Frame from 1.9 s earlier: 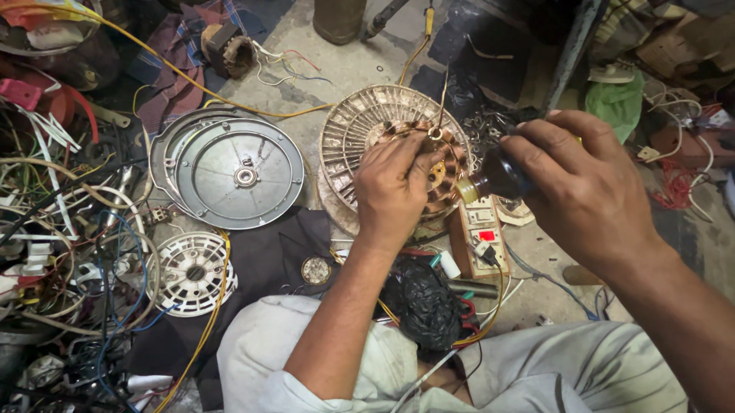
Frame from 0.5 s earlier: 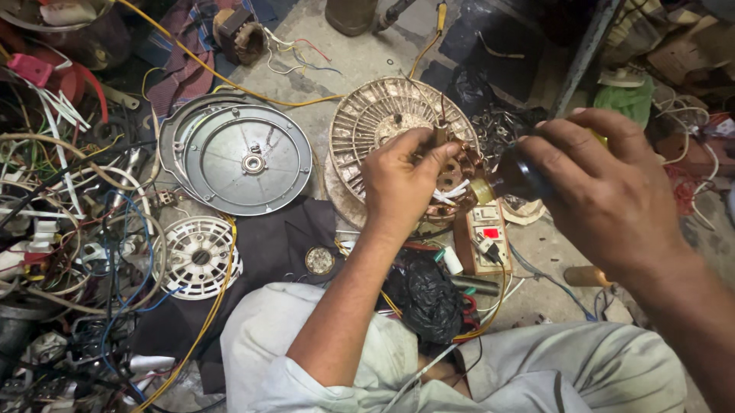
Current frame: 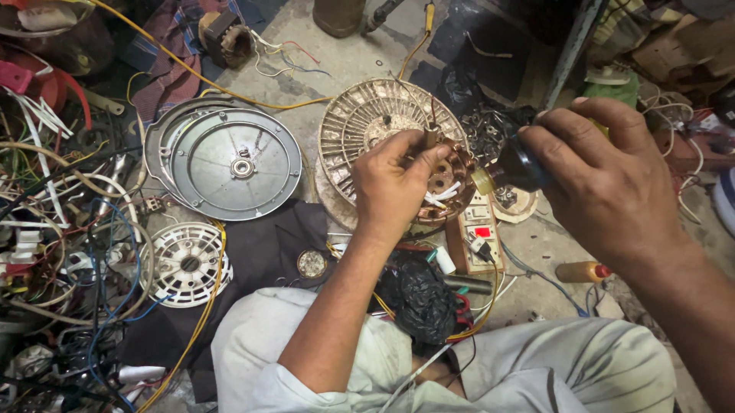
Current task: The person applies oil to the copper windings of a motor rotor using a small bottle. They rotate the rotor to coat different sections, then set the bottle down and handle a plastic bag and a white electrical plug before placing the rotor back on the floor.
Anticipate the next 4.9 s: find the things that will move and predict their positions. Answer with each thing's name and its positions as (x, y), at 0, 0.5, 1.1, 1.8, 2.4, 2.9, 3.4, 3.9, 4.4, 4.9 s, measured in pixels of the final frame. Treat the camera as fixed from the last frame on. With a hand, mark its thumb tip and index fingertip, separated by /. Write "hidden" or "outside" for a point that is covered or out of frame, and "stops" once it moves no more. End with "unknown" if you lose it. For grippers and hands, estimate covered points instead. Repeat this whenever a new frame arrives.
small dark oil bottle with blue label: (529, 159) (523, 159) (526, 154) (537, 158) (544, 155) (535, 168) (537, 169) (543, 165) stops

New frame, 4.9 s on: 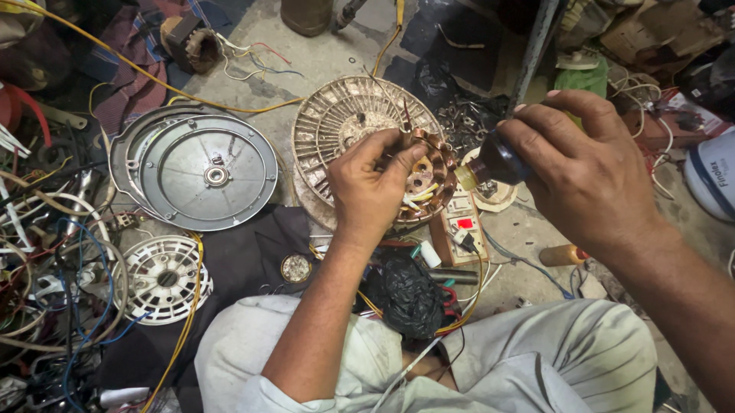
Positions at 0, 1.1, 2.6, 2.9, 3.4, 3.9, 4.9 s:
small dark oil bottle with blue label: (512, 155) (497, 164) (495, 162) (494, 162) (493, 162) (492, 160) (487, 153)
left hand: (420, 148)/(402, 135) (416, 144)/(396, 133) (411, 141)/(395, 131) (412, 141)/(393, 131) (407, 139)/(392, 132) (409, 139)/(393, 132) (418, 142)/(401, 131)
right hand: (522, 156)/(504, 125) (510, 165)/(485, 136) (510, 159)/(484, 134) (512, 162)/(483, 134) (508, 161)/(482, 134) (509, 156)/(482, 132) (501, 148)/(473, 125)

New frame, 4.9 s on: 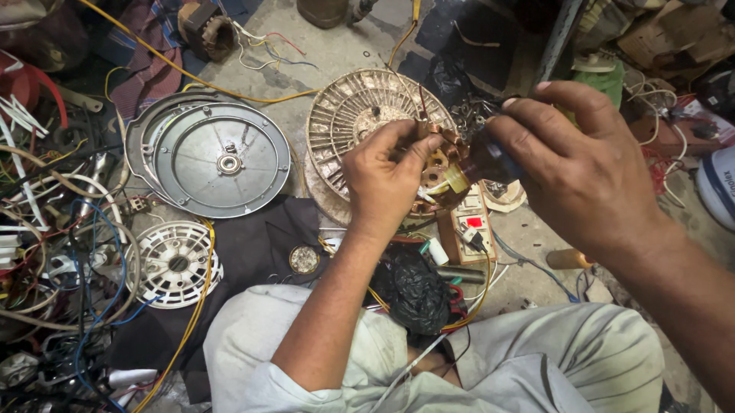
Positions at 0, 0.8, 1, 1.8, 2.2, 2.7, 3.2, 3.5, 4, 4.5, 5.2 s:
copper-wound motor rotor: (428, 170) (430, 170) (431, 169) (433, 171) (434, 171) (439, 170) (442, 168) (440, 167) (444, 171) (447, 174) (446, 179)
small dark oil bottle with blue label: (506, 150) (514, 145) (519, 142) (521, 139) (529, 140) (531, 146) (540, 147) (540, 150) (552, 137) (553, 126) (556, 134)
left hand: (436, 137)/(418, 127) (436, 138)/(419, 127) (436, 139)/(419, 128) (439, 140)/(421, 126) (446, 149)/(431, 134) (458, 157)/(446, 139) (465, 156)/(452, 139) (468, 155)/(452, 139) (468, 159)/(455, 140) (476, 164)/(460, 147) (470, 166)/(462, 143)
right hand: (521, 146)/(495, 122) (540, 145)/(506, 118) (531, 143)/(515, 110) (531, 141)/(512, 110) (538, 150)/(519, 114) (542, 151)/(522, 115) (553, 152)/(531, 116) (551, 158)/(532, 119) (567, 140)/(545, 107) (574, 130)/(550, 94) (574, 140)/(550, 105)

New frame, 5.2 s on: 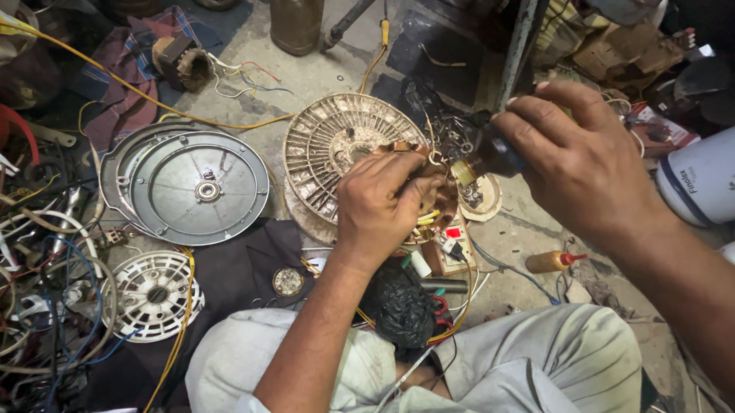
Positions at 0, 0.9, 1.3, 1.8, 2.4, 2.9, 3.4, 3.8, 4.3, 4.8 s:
copper-wound motor rotor: (412, 192) (414, 190) (413, 191) (410, 192) (411, 192) (415, 197) (415, 198) (407, 196) (399, 195) (393, 194)
small dark oil bottle with blue label: (509, 145) (509, 133) (507, 145) (503, 146) (503, 143) (505, 138) (505, 137) (502, 145) (496, 151) (495, 156)
left hand: (433, 179)/(424, 158) (423, 178)/(422, 153) (420, 177)/(420, 152) (423, 176)/(422, 154) (426, 176)/(423, 153) (426, 185)/(429, 156) (417, 185)/(428, 152) (415, 174)/(418, 145) (412, 166)/(404, 144) (404, 164)/(403, 144)
right hand: (525, 149)/(500, 119) (523, 134)/(502, 105) (522, 151)/(499, 118) (512, 150)/(495, 120) (512, 145)/(496, 115) (521, 141)/(500, 109) (515, 140)/(499, 109) (519, 145)/(496, 118) (507, 161)/(489, 118) (510, 167)/(491, 125)

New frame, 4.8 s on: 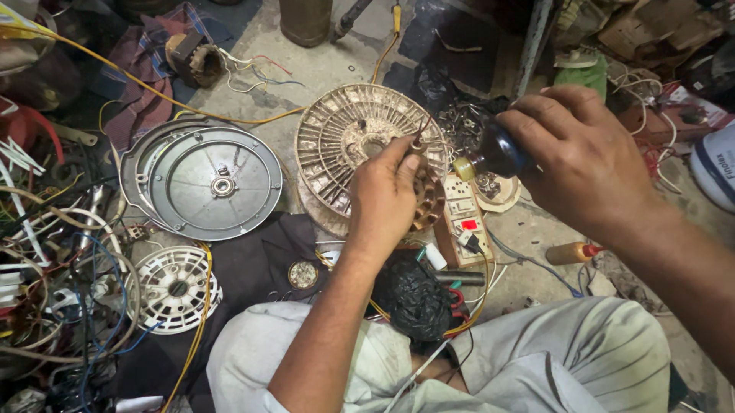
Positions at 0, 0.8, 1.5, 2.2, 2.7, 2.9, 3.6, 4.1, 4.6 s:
copper-wound motor rotor: (404, 188) (415, 191) (426, 197) (430, 202) stops
small dark oil bottle with blue label: (509, 147) (499, 146) (511, 132) (515, 124) (513, 129) (513, 128) (515, 124) stops
left hand: (414, 157)/(414, 137) (419, 150)/(420, 129) (425, 158)/(432, 134) (423, 159)/(437, 142) stops
right hand: (525, 159)/(504, 116) (510, 151)/(493, 120) (524, 139)/(507, 103) (531, 127)/(509, 92) (524, 129)/(508, 97) (524, 128)/(506, 94) (540, 129)/(511, 91) (536, 126)/(507, 89) (532, 125)/(507, 89)

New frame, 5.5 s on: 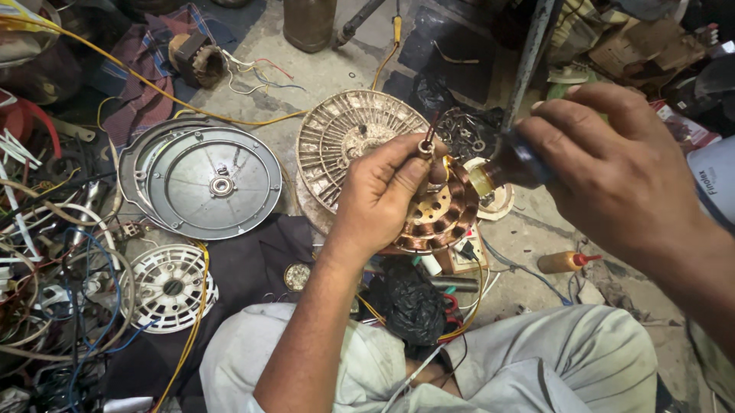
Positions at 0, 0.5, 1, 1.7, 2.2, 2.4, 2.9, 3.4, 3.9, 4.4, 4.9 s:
copper-wound motor rotor: (428, 203) (429, 204) (429, 203) (435, 206) (415, 200) (404, 205) (396, 201) (402, 199) (383, 194) stops
small dark oil bottle with blue label: (527, 156) (505, 152) (514, 145) (505, 182) (532, 270) (518, 270) (513, 275) (526, 275) stops
left hand: (425, 161)/(440, 145) (430, 164)/(440, 143) (432, 167)/(441, 143) (443, 177)/(448, 153) (427, 167)/(430, 144) (408, 171)/(405, 150) (391, 181)/(385, 158) (393, 199)/(392, 177) (377, 197)/(346, 145) (381, 246)/(343, 164) (384, 248)/(343, 164)
right hand: (544, 153)/(525, 122) (516, 159)/(497, 121) (529, 156)/(510, 114) (521, 188)/(503, 149) (519, 264)/(541, 259) (505, 268)/(536, 263) (494, 280)/(495, 277) (459, 252)/(466, 208) (429, 214)/(404, 177) (401, 254)/(386, 200) (427, 256)/(401, 217)

